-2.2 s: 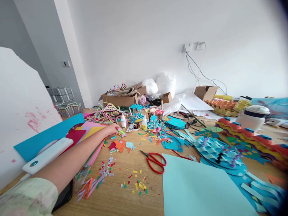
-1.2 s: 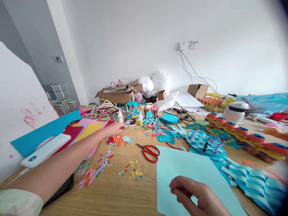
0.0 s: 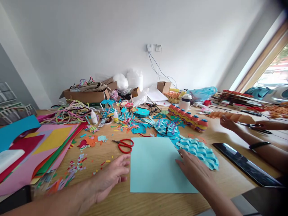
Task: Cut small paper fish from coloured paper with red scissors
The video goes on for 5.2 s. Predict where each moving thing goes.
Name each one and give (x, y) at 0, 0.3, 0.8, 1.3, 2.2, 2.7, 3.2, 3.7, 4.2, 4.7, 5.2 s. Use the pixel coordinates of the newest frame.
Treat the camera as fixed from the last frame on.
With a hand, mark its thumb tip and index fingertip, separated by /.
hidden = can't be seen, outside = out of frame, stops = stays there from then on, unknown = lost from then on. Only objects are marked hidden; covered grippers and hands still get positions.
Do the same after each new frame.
light blue paper sheet: (158, 164) (159, 164) (150, 157) (136, 147) (21, 135) (24, 139) (20, 140) stops
red scissors: (124, 145) (124, 145) (124, 145) (124, 145) (124, 145) (124, 145) (122, 145) (123, 146) (129, 143) (130, 142) (127, 141)
light blue paper fish: (102, 139) (102, 139) (102, 139) (102, 139) (102, 139) (102, 139) (102, 139) (102, 139) (106, 144) (103, 142) (103, 142)
left hand: (133, 170)/(134, 157) (134, 170)/(133, 158) (130, 148)/(131, 142) (99, 134)/(105, 118) outside outside (84, 140)/(89, 134) (105, 143)/(107, 136) (106, 147)/(109, 138) (90, 140)/(94, 134) (98, 148)/(97, 138)

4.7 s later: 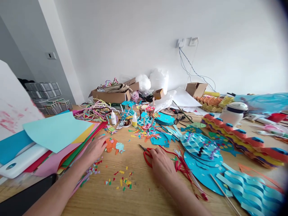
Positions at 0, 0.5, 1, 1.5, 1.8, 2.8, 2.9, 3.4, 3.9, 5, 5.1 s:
orange paper fish: (109, 145) (109, 145) (111, 142) (110, 140) (107, 136) (102, 131) (103, 131) (101, 130) (100, 130) stops
red scissors: (147, 155) (144, 153) (143, 152) (144, 152) (144, 153) (137, 144) stops
left hand: (107, 143)/(111, 137) (112, 153)/(113, 141) (107, 147)/(113, 143) (108, 144)/(113, 141) (104, 137)/(109, 133) (99, 134)/(103, 130) (100, 134)/(103, 131) (102, 133)/(102, 130) (99, 133)/(101, 129) (96, 132)/(99, 128) (96, 132)/(99, 128)
right hand: (155, 157)/(150, 155) (151, 155)/(147, 155) (149, 155)/(148, 157) (149, 155)/(146, 156) (149, 155)/(147, 156) (115, 155)/(115, 154) (117, 152)/(116, 152) (120, 147)/(119, 147) (129, 177)/(130, 159) outside/(96, 184) outside/(102, 180)

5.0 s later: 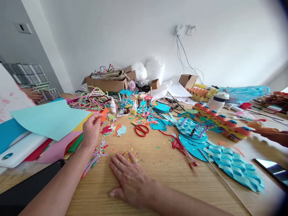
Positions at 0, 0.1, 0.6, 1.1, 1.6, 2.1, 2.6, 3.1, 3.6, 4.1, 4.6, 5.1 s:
orange paper fish: (103, 115) (104, 115) (104, 116) (104, 116) (104, 115) (105, 116) (107, 117) (108, 118) (103, 115) (91, 109) (96, 111) (101, 114)
multicoloured paper scraps: (130, 157) (131, 156) (126, 156) (122, 158) (135, 159) (141, 152) (140, 152) (140, 156) (141, 151) (152, 139) stops
left hand: (102, 119)/(103, 115) (102, 119)/(103, 115) (102, 119)/(104, 116) (101, 119)/(104, 115) (101, 119)/(104, 115) (103, 119)/(105, 116) (105, 121)/(106, 118) (104, 121)/(106, 118) (101, 118)/(102, 115) (92, 115)/(91, 108) (96, 117)/(96, 110) (99, 119)/(101, 113)
right hand: (108, 195)/(108, 164) (114, 190)/(114, 160) (130, 187)/(126, 159) (123, 178)/(120, 154) (136, 171)/(133, 150) (148, 162)/(145, 144) (136, 167)/(132, 147) (137, 195)/(128, 164) (130, 189)/(123, 161) (147, 184)/(139, 158) (137, 173)/(134, 152) (124, 173)/(120, 157)

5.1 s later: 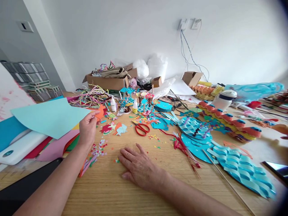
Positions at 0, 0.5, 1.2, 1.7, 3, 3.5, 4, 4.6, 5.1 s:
orange paper fish: (99, 113) (100, 114) (103, 115) (109, 116) (144, 155) (145, 157) (145, 155) (144, 151) (143, 150)
red pen with clear barrel: (179, 145) (179, 145) (179, 145) (179, 145) (179, 145) (183, 148) (180, 133) (160, 146) (161, 146)
multicoloured paper scraps: (153, 139) (153, 139) (154, 135) (160, 132) (166, 134) stops
left hand: (98, 117)/(100, 111) (99, 117)/(101, 112) (100, 118)/(103, 113) (107, 120)/(108, 116) (138, 160)/(144, 158) (135, 163)/(145, 159) (137, 160)/(145, 160) (138, 160)/(141, 159) (137, 156)/(140, 159)
right hand: (121, 174)/(118, 156) (139, 171)/(137, 152) (153, 153)/(150, 138) (162, 149)/(159, 137) (183, 144)/(181, 147) (191, 151)/(190, 156) (182, 139)/(176, 133) (153, 145)/(153, 140) (155, 140)/(152, 142)

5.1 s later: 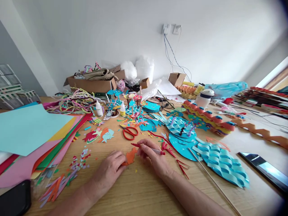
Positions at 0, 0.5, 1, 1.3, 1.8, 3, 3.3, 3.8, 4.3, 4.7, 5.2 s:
red pen with clear barrel: (148, 149) (149, 152) (146, 155) (144, 158) (144, 157) (142, 160) stops
left hand: (123, 164)/(127, 167) (125, 163)/(129, 167) (121, 162)/(128, 168) (123, 163)/(126, 167) (121, 166)/(125, 171) (120, 170)/(128, 168) stops
right hand: (141, 145)/(138, 147) (138, 149)/(140, 151) (135, 156)/(136, 158) (134, 157)/(134, 158) (134, 157)/(133, 157) (133, 160)/(130, 160) stops

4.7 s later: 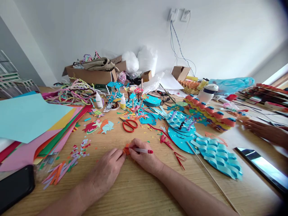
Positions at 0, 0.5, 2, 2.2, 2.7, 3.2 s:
red pen with clear barrel: (140, 150) (140, 150) (153, 139) (160, 142) stops
right hand: (131, 150)/(130, 152) (131, 150)/(130, 151) (159, 145)/(152, 145) (157, 148)/(148, 147) (160, 163)/(150, 164) (192, 156)/(185, 154)

